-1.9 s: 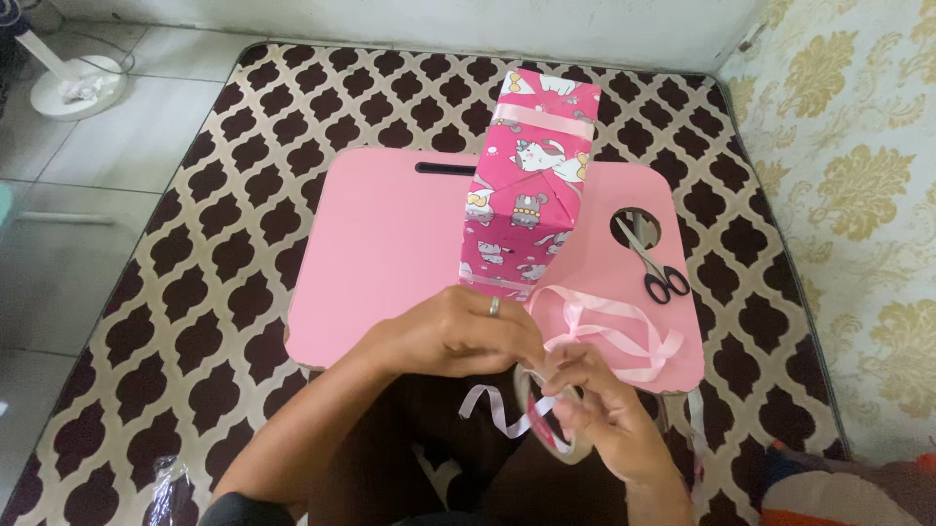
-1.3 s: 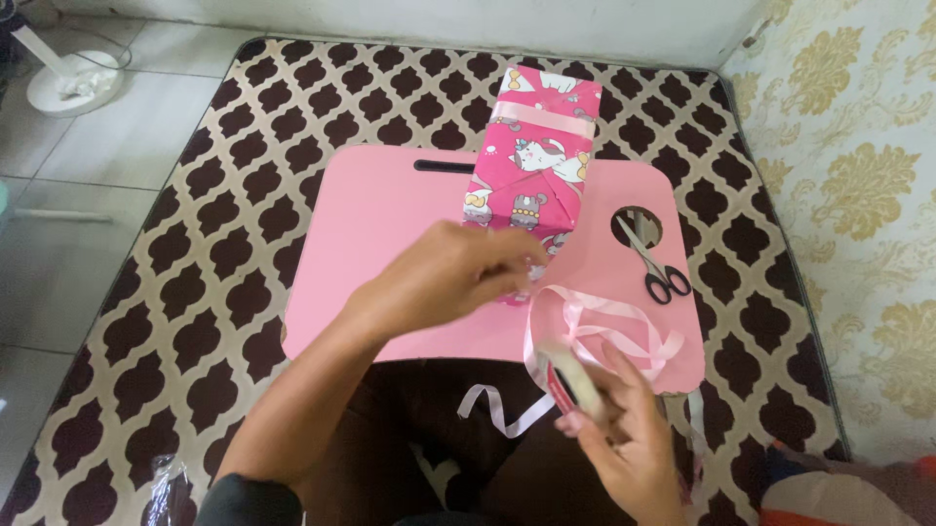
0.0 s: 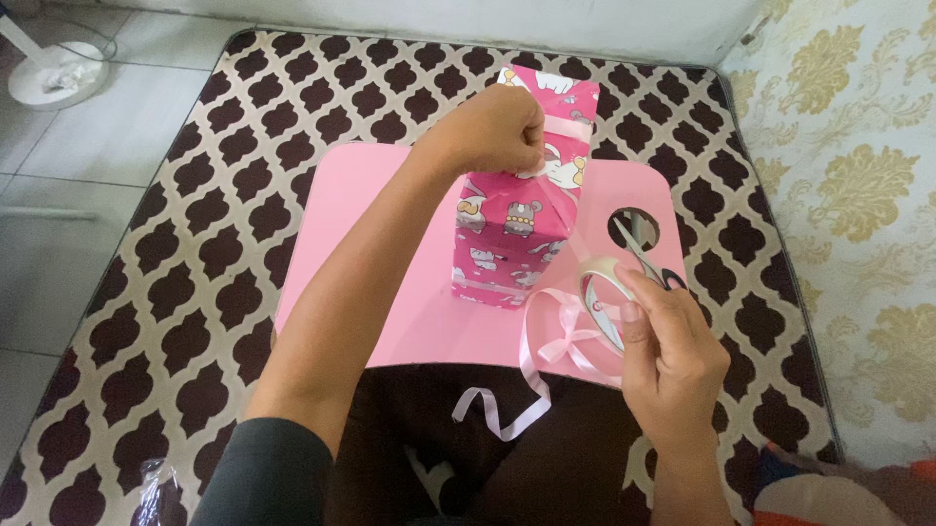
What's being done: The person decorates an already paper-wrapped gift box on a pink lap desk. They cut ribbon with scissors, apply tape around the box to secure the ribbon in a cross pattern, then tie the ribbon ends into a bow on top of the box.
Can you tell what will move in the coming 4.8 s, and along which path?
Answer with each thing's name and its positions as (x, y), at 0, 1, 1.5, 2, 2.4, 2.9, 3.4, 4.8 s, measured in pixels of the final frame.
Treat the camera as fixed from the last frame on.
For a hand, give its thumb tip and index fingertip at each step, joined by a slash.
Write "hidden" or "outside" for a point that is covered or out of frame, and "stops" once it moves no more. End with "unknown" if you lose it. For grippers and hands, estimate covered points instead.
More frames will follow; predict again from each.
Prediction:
pink cat-print gift box: (524, 190) (530, 186) (536, 175) stops
roll of clear tape: (610, 304) (590, 301) (553, 298) (548, 302) (537, 300) (533, 307) (524, 311) (524, 315)
black-handled scissors: (648, 263) (648, 263) (648, 263) (648, 263) (648, 263) (648, 263) (652, 263) (622, 270)
left hand: (525, 162)/(518, 159) (545, 205)/(545, 163) (559, 202)/(545, 163) (551, 218)/(547, 159) (501, 235)/(485, 212) (546, 301)/(537, 244) (537, 304)/(537, 252) (534, 307)/(538, 252)
right hand: (627, 298)/(628, 273) (606, 302)/(606, 273) (559, 322)/(563, 278) (562, 324)/(564, 277) (541, 326)/(553, 285) (601, 311)/(598, 300) (656, 287)/(668, 265) (652, 299)/(629, 275)

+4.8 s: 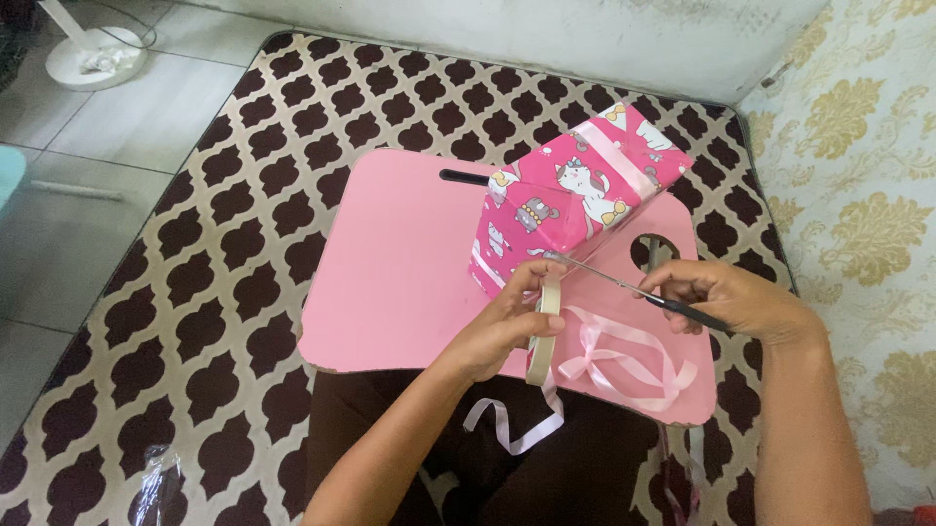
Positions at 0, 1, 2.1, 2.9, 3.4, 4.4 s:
pink cat-print gift box: (572, 197) (572, 197) (575, 197) (558, 207) (549, 206) (542, 208)
roll of clear tape: (543, 330) (532, 341) (527, 343) (497, 306) (481, 293) (516, 315)
black-handled scissors: (643, 294) (672, 311) (677, 318) stops
left hand: (555, 323)/(559, 270) (544, 340)/(549, 282) (536, 342)/(546, 286) (515, 317)/(515, 252) (496, 303)/(494, 240) (522, 329)/(498, 271)
right hand: (666, 325)/(644, 300) (686, 314)/(686, 301) (551, 248)/(576, 245) (623, 186)/(652, 171) (602, 225)/(577, 190) (534, 362)/(520, 339)

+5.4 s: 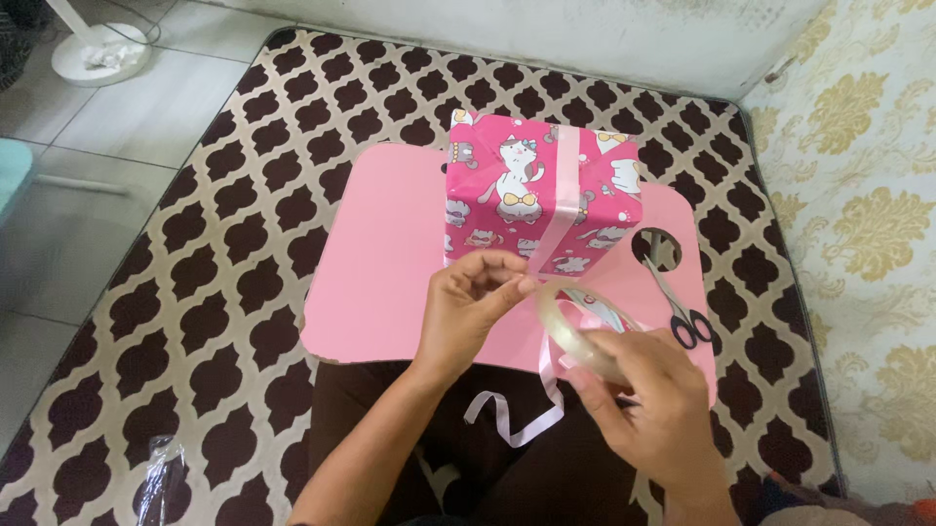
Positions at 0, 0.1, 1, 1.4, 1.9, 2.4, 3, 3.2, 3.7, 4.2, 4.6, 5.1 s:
pink cat-print gift box: (541, 194) (541, 194) (541, 194) (541, 194) (541, 194) (543, 195) (519, 186) (537, 178) (555, 181) stops
roll of clear tape: (588, 333) (591, 336) (693, 220) (662, 168) (690, 165) (673, 171) (644, 206) (614, 216) (577, 237) (539, 217) (521, 212) (527, 215)
black-handled scissors: (679, 308) (679, 308) (679, 308) (679, 308) (679, 308) (679, 308) (679, 308) (679, 308) (673, 306) (671, 306) (682, 285) (656, 261)
left hand: (529, 284)/(526, 271) (534, 277)/(530, 264) (515, 155)/(505, 146) (507, 134)/(503, 111) (511, 142)/(514, 110) (596, 216)/(571, 152) (488, 216)/(539, 174) (484, 165)/(534, 140) (586, 250)/(555, 165) (561, 208)/(563, 162) (520, 183)/(542, 179) (532, 185)/(549, 167)
right hand: (574, 367)/(592, 332) (584, 371)/(604, 321) (688, 197)/(653, 189) (678, 149)/(613, 159) (690, 129)/(609, 151) (655, 143)/(602, 154) (656, 185)/(624, 148) (635, 196)/(622, 159) (581, 244)/(604, 180) (679, 324)/(684, 295) (680, 303)/(676, 290) (699, 285)/(643, 278)

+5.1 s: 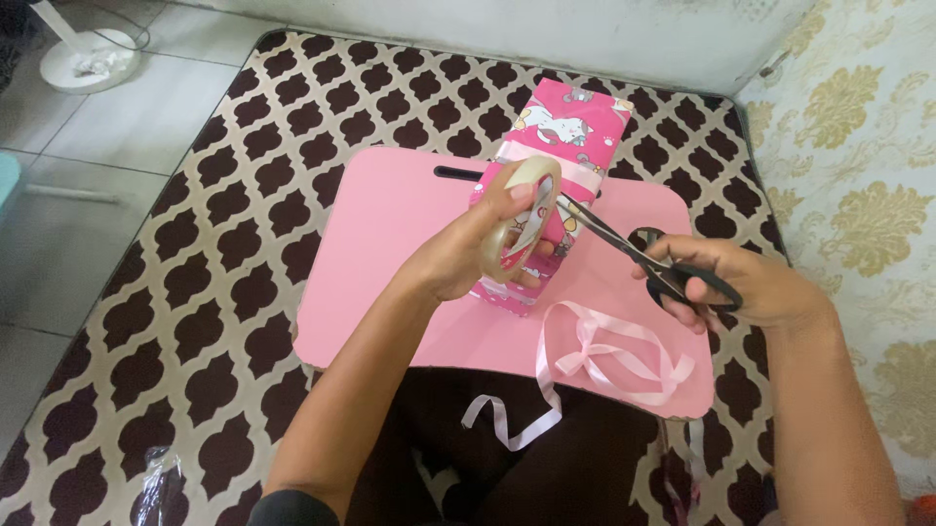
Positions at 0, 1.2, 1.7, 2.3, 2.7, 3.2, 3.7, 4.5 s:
pink cat-print gift box: (553, 183) (553, 183) (553, 183) (553, 183) (553, 183) (560, 187) (551, 188) (457, 267)
roll of clear tape: (519, 219) (498, 373) (514, 409) (511, 414) (508, 412) (494, 410) stops
black-handled scissors: (651, 263) (652, 278) (666, 296) stops
left hand: (524, 189)/(542, 169) (495, 440)/(530, 322) (512, 472)/(540, 361) (535, 454)/(507, 382) (520, 443)/(486, 381) (589, 216)/(552, 147) (566, 197)/(527, 147) (432, 398)/(437, 379)
right hand: (695, 286)/(639, 278) (647, 311)/(644, 300) (546, 353)/(550, 346) (513, 364)/(516, 360) (529, 339)/(539, 336) (569, 196)/(554, 161) (608, 194)/(617, 152) (471, 372)/(439, 329)

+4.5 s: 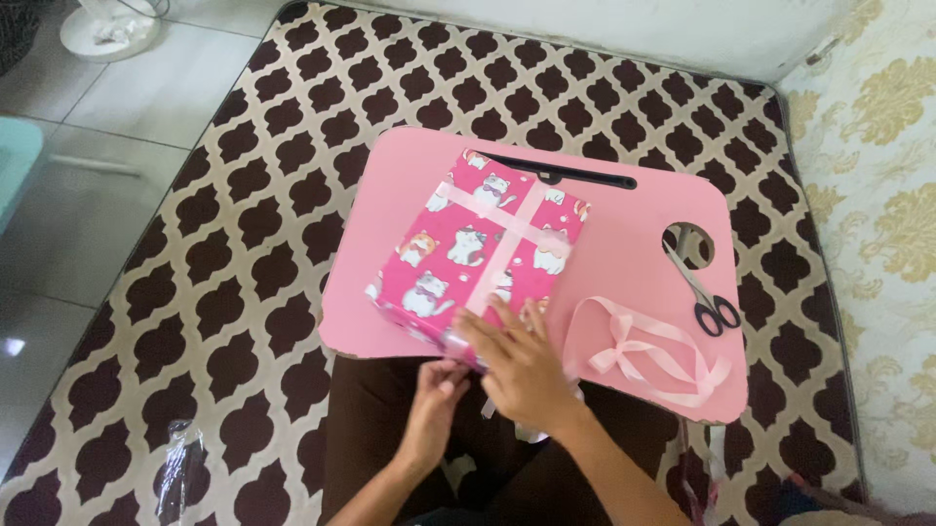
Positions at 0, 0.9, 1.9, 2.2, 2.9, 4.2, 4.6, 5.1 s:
pink cat-print gift box: (483, 256) (534, 226) (555, 190) (560, 188) (563, 188) (563, 170) (518, 199) (542, 184)
left hand: (448, 384)/(453, 365) (473, 238)/(456, 193) (483, 191)/(458, 154) (496, 191)/(471, 156) (455, 168)/(471, 148) (500, 200)/(491, 166) (415, 180)/(440, 185) (445, 238)/(432, 191)
right hand: (490, 362)/(461, 317) (581, 248)/(603, 224) (630, 205)/(625, 188) (610, 203)/(618, 190) (660, 196)/(632, 183) (543, 281)/(608, 227) (479, 322)/(492, 283) (607, 228)/(613, 194)

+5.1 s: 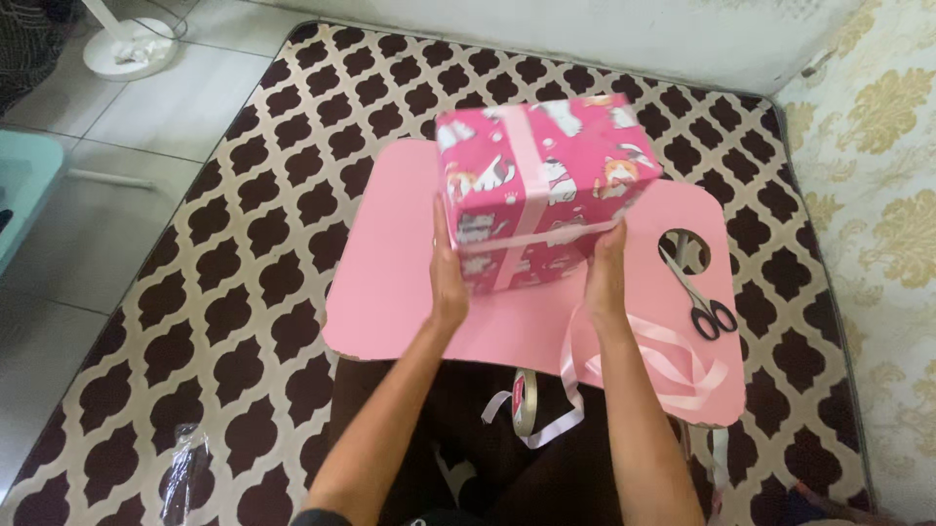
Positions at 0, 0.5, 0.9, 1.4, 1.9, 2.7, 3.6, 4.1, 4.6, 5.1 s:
pink cat-print gift box: (541, 193) (557, 189) (559, 190) (535, 222) (531, 238) stops
pink ribbon bow: (636, 355) (636, 355) (636, 355) (636, 355) (636, 355) (630, 316) (551, 182) (537, 180) (552, 189) (560, 196)
left hand: (447, 246)/(435, 201) (467, 229)/(461, 185) (474, 189)/(475, 173) (490, 208)/(466, 217) (490, 230)/(465, 246) (587, 329)/(584, 296) (547, 191)/(542, 189) (535, 195)/(530, 187) (550, 203)/(547, 196) (563, 217)/(562, 207)
right hand: (607, 236)/(612, 204) (605, 251)/(621, 221) (610, 229)/(624, 202) (594, 228)/(601, 231) (588, 247)/(597, 253) (629, 329)/(635, 331) (572, 185)/(572, 178) (575, 241)/(577, 252) (634, 248)/(640, 226) (581, 207)/(585, 214)

